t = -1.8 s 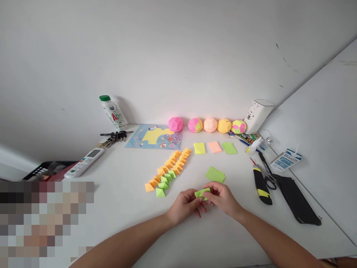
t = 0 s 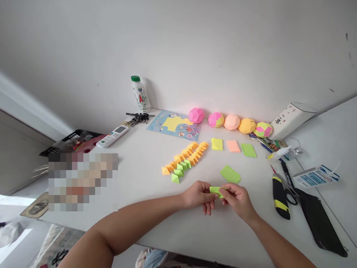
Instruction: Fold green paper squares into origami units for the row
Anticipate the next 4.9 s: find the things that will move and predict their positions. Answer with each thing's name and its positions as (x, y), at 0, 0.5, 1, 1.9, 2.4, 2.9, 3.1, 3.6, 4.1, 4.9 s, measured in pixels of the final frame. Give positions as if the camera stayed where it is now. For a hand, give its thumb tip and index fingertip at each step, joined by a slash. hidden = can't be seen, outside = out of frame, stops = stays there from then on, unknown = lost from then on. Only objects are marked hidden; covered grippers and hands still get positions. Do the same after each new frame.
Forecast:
green origami paper: (216, 191) (216, 191) (216, 192) (216, 193) (216, 189) (217, 193) (215, 191) (216, 191) (223, 187) (217, 187)
left hand: (220, 196)/(217, 202) (221, 196)/(216, 203) (221, 196)/(217, 201) (220, 197)/(218, 202) (220, 196)/(214, 200) (221, 201)/(213, 201) (221, 196)/(212, 197) (222, 197)/(214, 200) (218, 190)/(210, 193) (219, 191)/(212, 192)
right hand: (220, 189)/(220, 194) (221, 189)/(220, 194) (221, 189)/(219, 193) (220, 190)/(219, 194) (219, 194)/(217, 186) (218, 202)/(214, 188) (223, 197)/(219, 184) (217, 198)/(215, 186) (224, 192)/(223, 181) (221, 189)/(219, 181)

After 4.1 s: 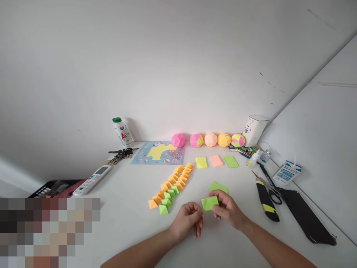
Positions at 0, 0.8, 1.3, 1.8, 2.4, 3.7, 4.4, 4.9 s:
green origami paper: (210, 203) (205, 205) (205, 208) (203, 208) (203, 209) (202, 209) (205, 209) (205, 207)
left hand: (205, 209)/(200, 214) (205, 209)/(201, 212) (206, 211)/(204, 217) (208, 213)/(207, 222) (208, 213)/(207, 220) (207, 214)/(204, 222) (208, 213)/(206, 218) (207, 212)/(207, 215)
right hand: (211, 208)/(209, 198) (208, 207)/(206, 199) (208, 206)/(207, 204) (206, 209)/(208, 210) (208, 207)/(207, 211) (208, 218)/(211, 219) (207, 210)/(205, 207) (207, 211)/(205, 207)

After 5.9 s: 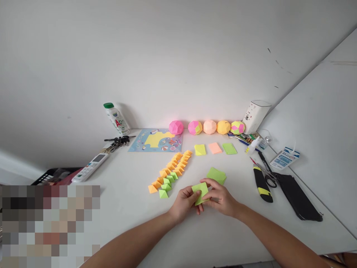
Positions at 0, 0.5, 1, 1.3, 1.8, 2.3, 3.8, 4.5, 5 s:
left hand: (202, 190)/(202, 196) (201, 190)/(204, 192) (203, 192)/(203, 197) (204, 193)/(203, 199) (205, 195)/(205, 197) (204, 194)/(204, 197) (206, 196)/(203, 200) (204, 191)/(200, 197) (207, 198)/(204, 202)
right hand: (206, 201)/(203, 202) (206, 193)/(209, 198) (207, 192)/(208, 195) (206, 193)/(206, 192) (206, 194)/(206, 194) (206, 194)/(206, 195) (206, 200)/(209, 202) (209, 195)/(212, 196) (209, 201)/(206, 201)

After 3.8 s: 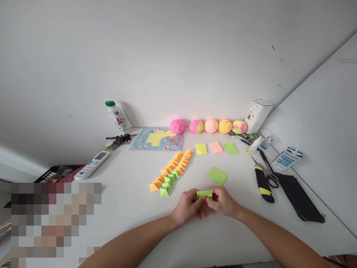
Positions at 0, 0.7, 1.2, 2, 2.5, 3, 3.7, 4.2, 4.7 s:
left hand: (207, 195)/(204, 200) (205, 191)/(201, 196) (208, 197)/(204, 201) (204, 192)/(200, 195) (206, 193)/(205, 194) (200, 187)/(197, 190) (202, 187)/(202, 192) (204, 191)/(203, 196) (206, 196)/(207, 196)
right hand: (207, 200)/(210, 201) (210, 195)/(213, 195) (209, 200)/(207, 200) (210, 194)/(213, 195) (206, 191)/(207, 192) (203, 201)/(204, 198) (204, 206)/(203, 201) (205, 197)/(207, 201) (206, 193)/(207, 196)

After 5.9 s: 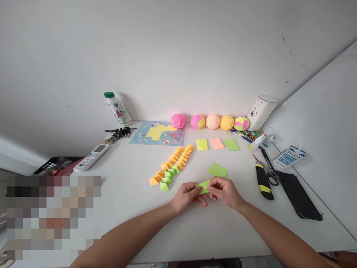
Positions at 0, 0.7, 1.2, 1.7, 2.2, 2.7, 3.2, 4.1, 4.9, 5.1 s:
left hand: (203, 187)/(205, 193) (207, 191)/(204, 195) (205, 188)/(202, 194) (205, 187)/(202, 193) (204, 187)/(202, 193) (205, 188)/(202, 194) (206, 189)/(204, 194) (205, 188)/(202, 195) (208, 195)/(202, 196) (206, 192)/(199, 194)

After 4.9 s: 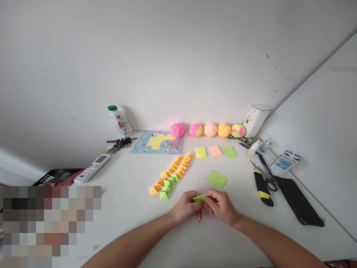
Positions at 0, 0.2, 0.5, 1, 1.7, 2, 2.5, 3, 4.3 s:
left hand: (207, 202)/(201, 204) (204, 200)/(198, 202) (203, 198)/(197, 200) (202, 194)/(197, 193) (203, 194)/(205, 200) (203, 194)/(204, 202) (203, 196)/(198, 200) (203, 195)/(202, 202) (203, 193)/(204, 197)
right hand: (204, 197)/(206, 204) (207, 192)/(210, 200) (209, 189)/(214, 198) (207, 191)/(208, 198) (205, 196)/(206, 199) (205, 197)/(204, 198) (206, 194)/(206, 196) (205, 197)/(204, 200) (207, 198)/(207, 200)

